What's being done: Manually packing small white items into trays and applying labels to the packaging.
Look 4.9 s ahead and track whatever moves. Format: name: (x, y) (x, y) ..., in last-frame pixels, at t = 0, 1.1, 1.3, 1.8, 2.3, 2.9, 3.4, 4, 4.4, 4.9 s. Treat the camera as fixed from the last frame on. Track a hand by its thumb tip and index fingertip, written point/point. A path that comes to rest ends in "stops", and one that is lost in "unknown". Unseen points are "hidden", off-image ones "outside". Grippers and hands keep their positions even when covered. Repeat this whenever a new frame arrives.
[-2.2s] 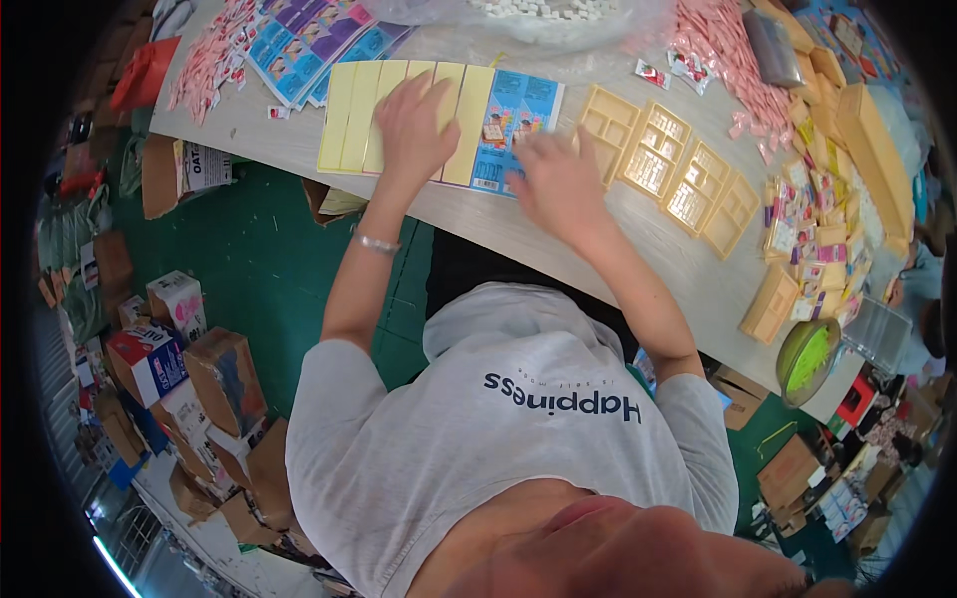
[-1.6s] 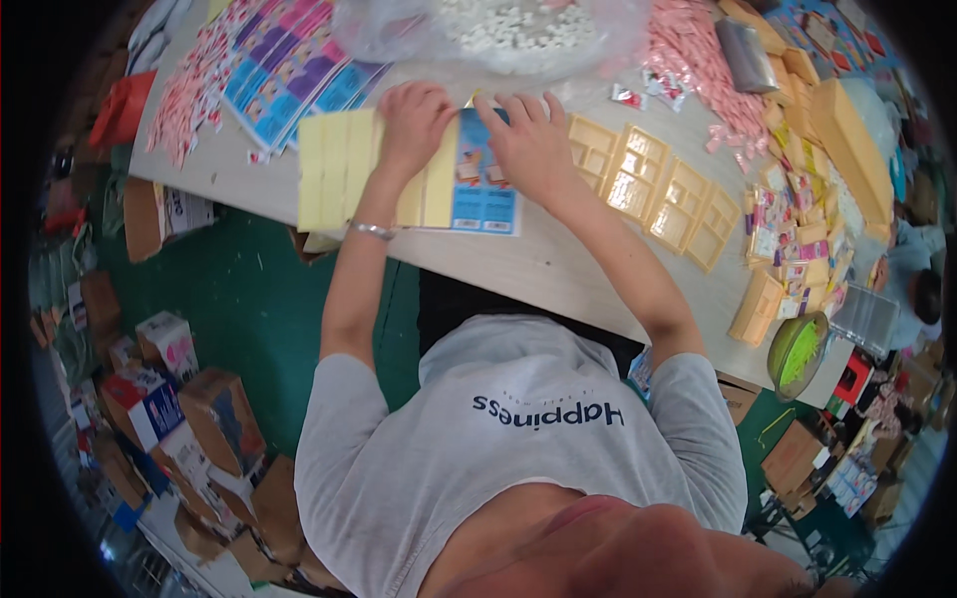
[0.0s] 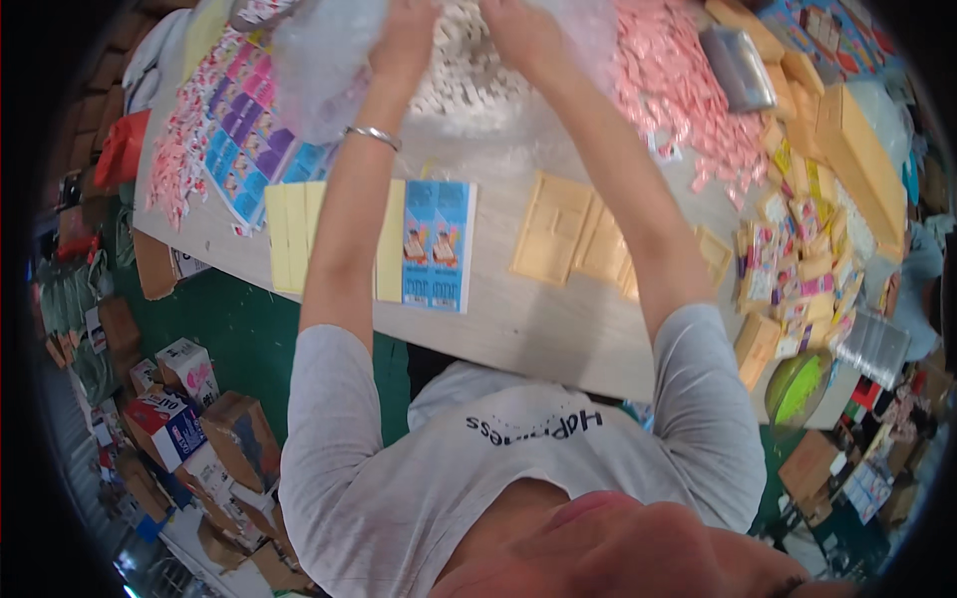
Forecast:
left hand: (434, 15)/(426, 7) (535, 242)/(540, 227) (550, 258)/(555, 228) (573, 291)/(578, 225) (577, 250)/(584, 226) (578, 237)/(582, 226) (556, 269)/(568, 217) (484, 263)/(443, 204) (481, 249)/(482, 237) (532, 256)/(533, 240)
right hand: (490, 20)/(494, 7) (622, 269)/(617, 257) (610, 252)/(608, 238) (484, 40)/(487, 38) (593, 45)/(585, 36) (656, 281)/(656, 270) (649, 303)/(650, 290) (463, 73)/(471, 66) (497, 157)/(495, 149) (620, 214)/(616, 202)

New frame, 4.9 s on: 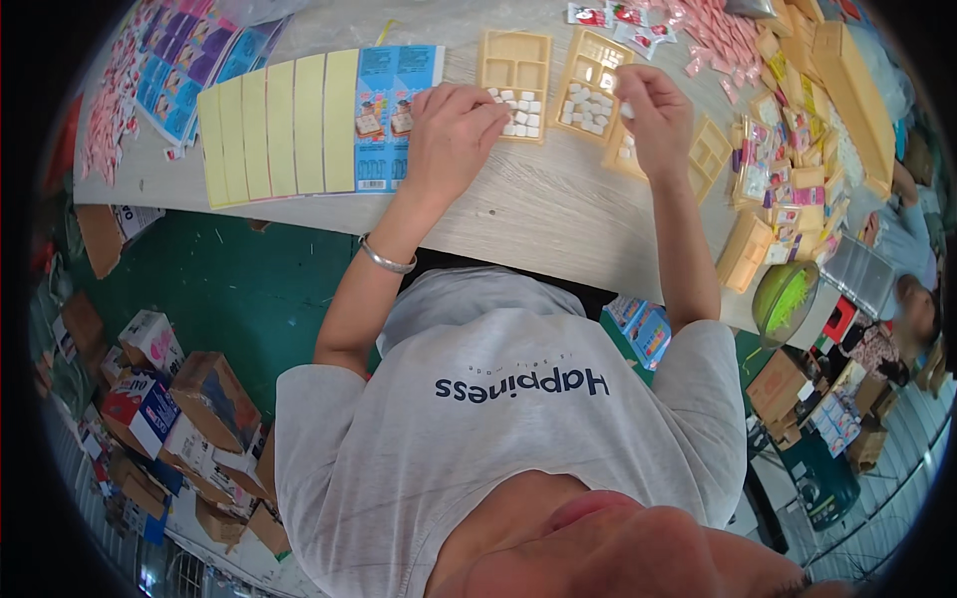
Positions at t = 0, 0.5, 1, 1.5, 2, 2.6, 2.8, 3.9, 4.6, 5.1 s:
left hand: (507, 125)/(508, 107) (565, 148)/(560, 83) (593, 157)/(605, 96) (606, 181)/(611, 99) (513, 154)/(490, 80) (623, 147)/(635, 121) (611, 137)/(623, 117) (668, 224)/(688, 160) outside outside
right hand: (610, 79)/(605, 68) (594, 98)/(592, 88) (610, 135)/(609, 117) outside outside (634, 129)/(636, 111) (640, 144)/(641, 123) (725, 198)/(717, 181) (695, 195)/(699, 186) outside

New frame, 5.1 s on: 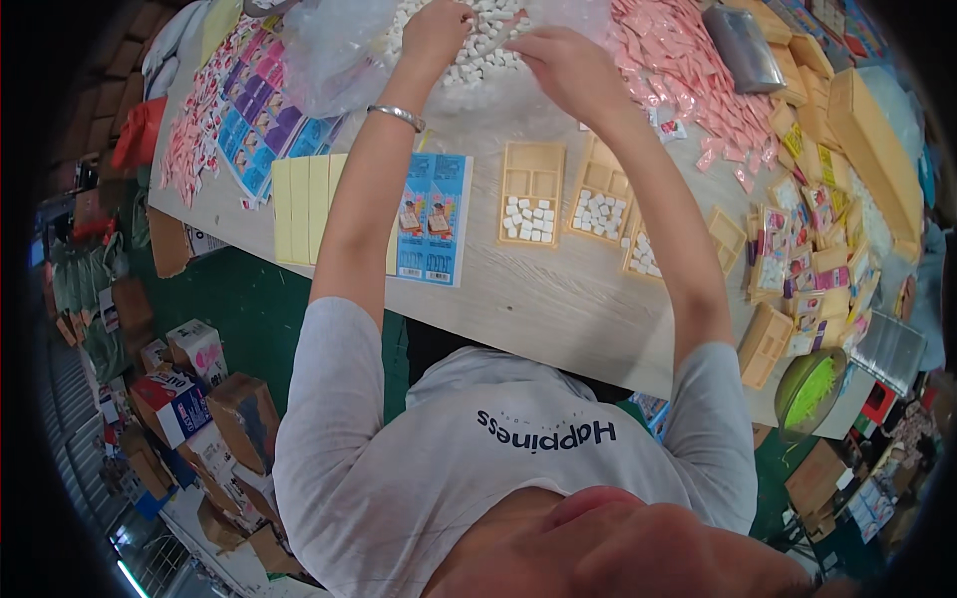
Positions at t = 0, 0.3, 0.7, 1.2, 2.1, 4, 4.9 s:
left hand: (466, 25)/(463, 14) (453, 27)/(453, 19) (422, 8)/(417, 0) (704, 275)/(714, 272) (654, 307)/(656, 304) (630, 233)/(622, 162) (671, 149)/(671, 139)
right hand: (528, 54)/(514, 44) (491, 26)/(492, 27) (493, 12)/(484, 0) (709, 290)/(712, 273) (710, 292)/(710, 282) (674, 137)/(675, 124) (805, 394)/(807, 399)

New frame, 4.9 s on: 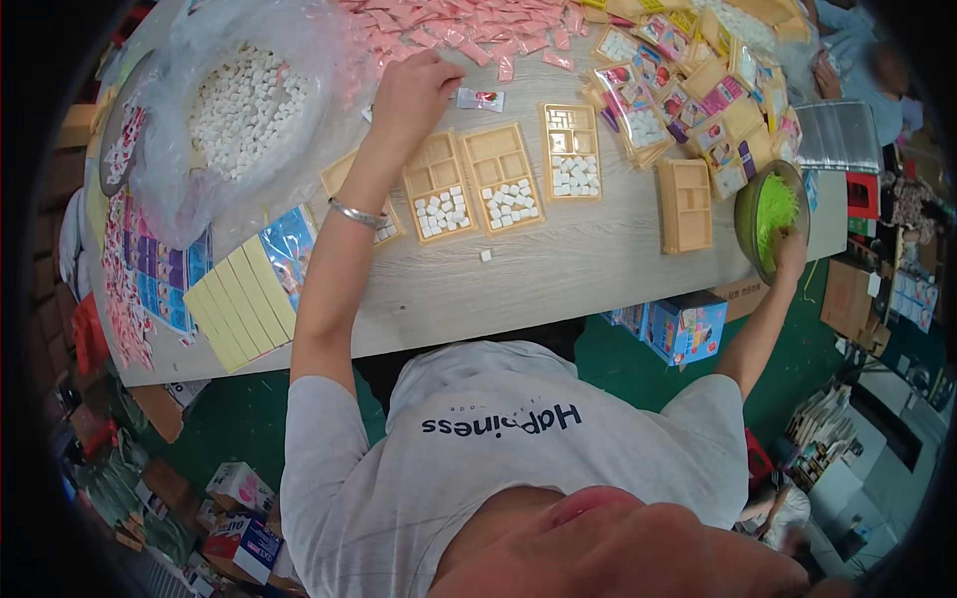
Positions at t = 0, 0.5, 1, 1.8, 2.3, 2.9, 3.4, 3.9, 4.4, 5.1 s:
beige compartment tray: (438, 187) (438, 187) (438, 187) (433, 190) (439, 182) (443, 173) (432, 166) (444, 174) stops
left hand: (461, 81)/(457, 74) (494, 273)/(489, 260) (430, 163)/(434, 152) (444, 150)/(426, 156) (446, 132)/(430, 136) (450, 124)/(450, 120) (432, 217)/(431, 208) (494, 253)/(456, 180) (400, 210)/(359, 164) (391, 213)/(349, 175)
right hand: (776, 227)/(781, 231) (766, 159)/(771, 157) (556, 62)/(563, 59) (464, 139)/(467, 135) (494, 145)/(494, 139) (500, 148)/(501, 144) (456, 197)/(458, 191) (436, 132)/(440, 126) (496, 91)/(495, 80) (455, 82)/(454, 77)

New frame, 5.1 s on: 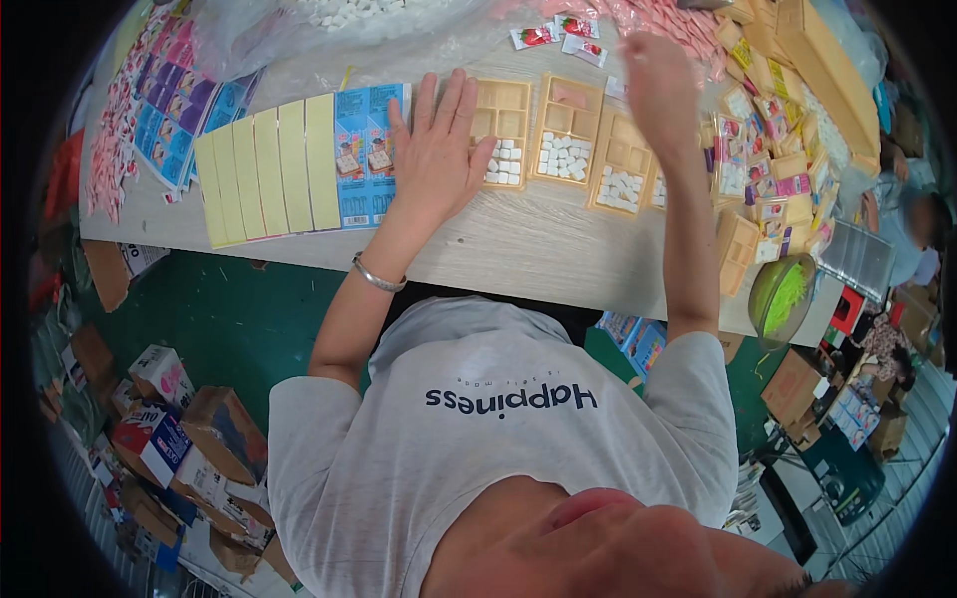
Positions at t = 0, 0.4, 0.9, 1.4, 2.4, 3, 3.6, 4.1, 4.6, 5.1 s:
strawberry print sachet: (534, 36) (534, 36) (534, 36) (534, 36) (534, 36) (575, 63) (586, 94) (563, 64) (540, 36) (540, 36)
strawberry print sachet: (618, 90) (618, 90) (618, 90) (618, 90) (618, 90) (677, 100) (631, 124) (651, 76) stops
left hand: (492, 140)/(472, 81) (511, 135)/(493, 74) (532, 151)/(515, 80) (607, 183)/(607, 111) (645, 168)/(644, 103) (577, 77)/(568, 64) (589, 98)/(582, 85) (570, 53)/(586, 28) (706, 173)/(711, 154) (786, 302)/(780, 284)
right hand: (623, 59)/(624, 54) (656, 71)/(652, 54) (669, 119)/(672, 118) (671, 69)/(669, 64) (697, 145)/(699, 134) (677, 110)/(685, 109) (647, 126)/(650, 125) (777, 211)/(788, 209) (786, 311)/(786, 308) (812, 315)/(816, 308)

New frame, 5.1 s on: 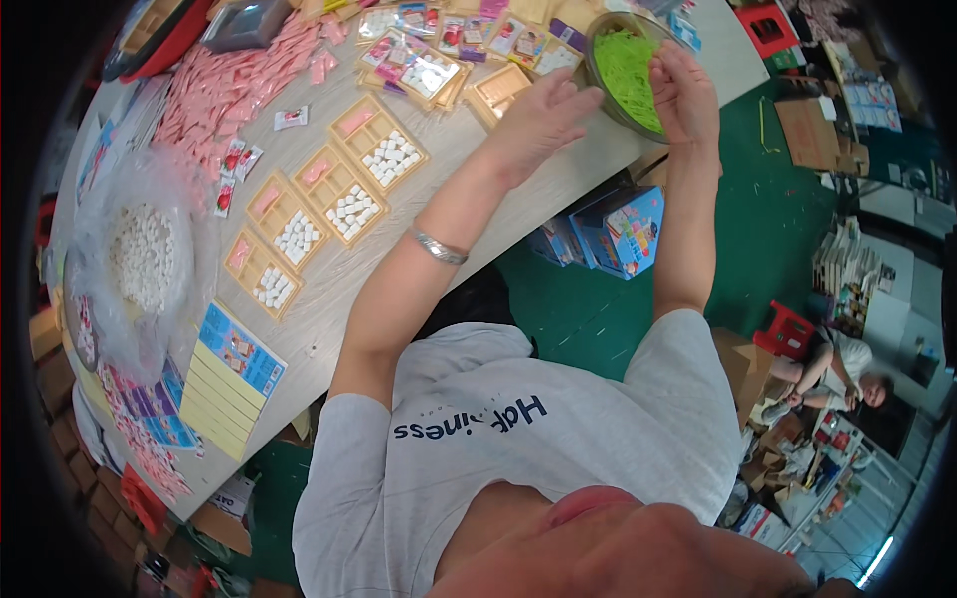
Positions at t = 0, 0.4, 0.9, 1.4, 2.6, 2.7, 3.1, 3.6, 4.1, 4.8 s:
strawberry print sachet: (224, 197) (224, 197) (224, 197) (224, 197) (224, 197) (224, 197) (224, 197) (228, 191) (237, 248) (246, 249)
strawberry print sachet: (292, 117) (292, 117) (292, 117) (292, 117) (292, 117) (292, 117) (291, 117) (290, 117) (260, 177) (272, 195)
left hand: (576, 86)/(574, 76) (368, 139)/(364, 130) (321, 170)/(317, 161) (280, 178)/(276, 167) (241, 243)/(240, 239) (245, 250)/(241, 248) (283, 244)/(241, 225) (236, 189)/(230, 188) (233, 247)/(233, 246) (284, 264)/(243, 234)
right hand: (661, 54)/(656, 43) (406, 71)/(397, 69) (616, 43)/(626, 37) (678, 71)/(677, 77) (692, 70)/(698, 72) (692, 47)/(700, 48) (272, 164)/(272, 156) (271, 125)/(268, 116) (261, 178)/(255, 170) (275, 202)/(261, 201)

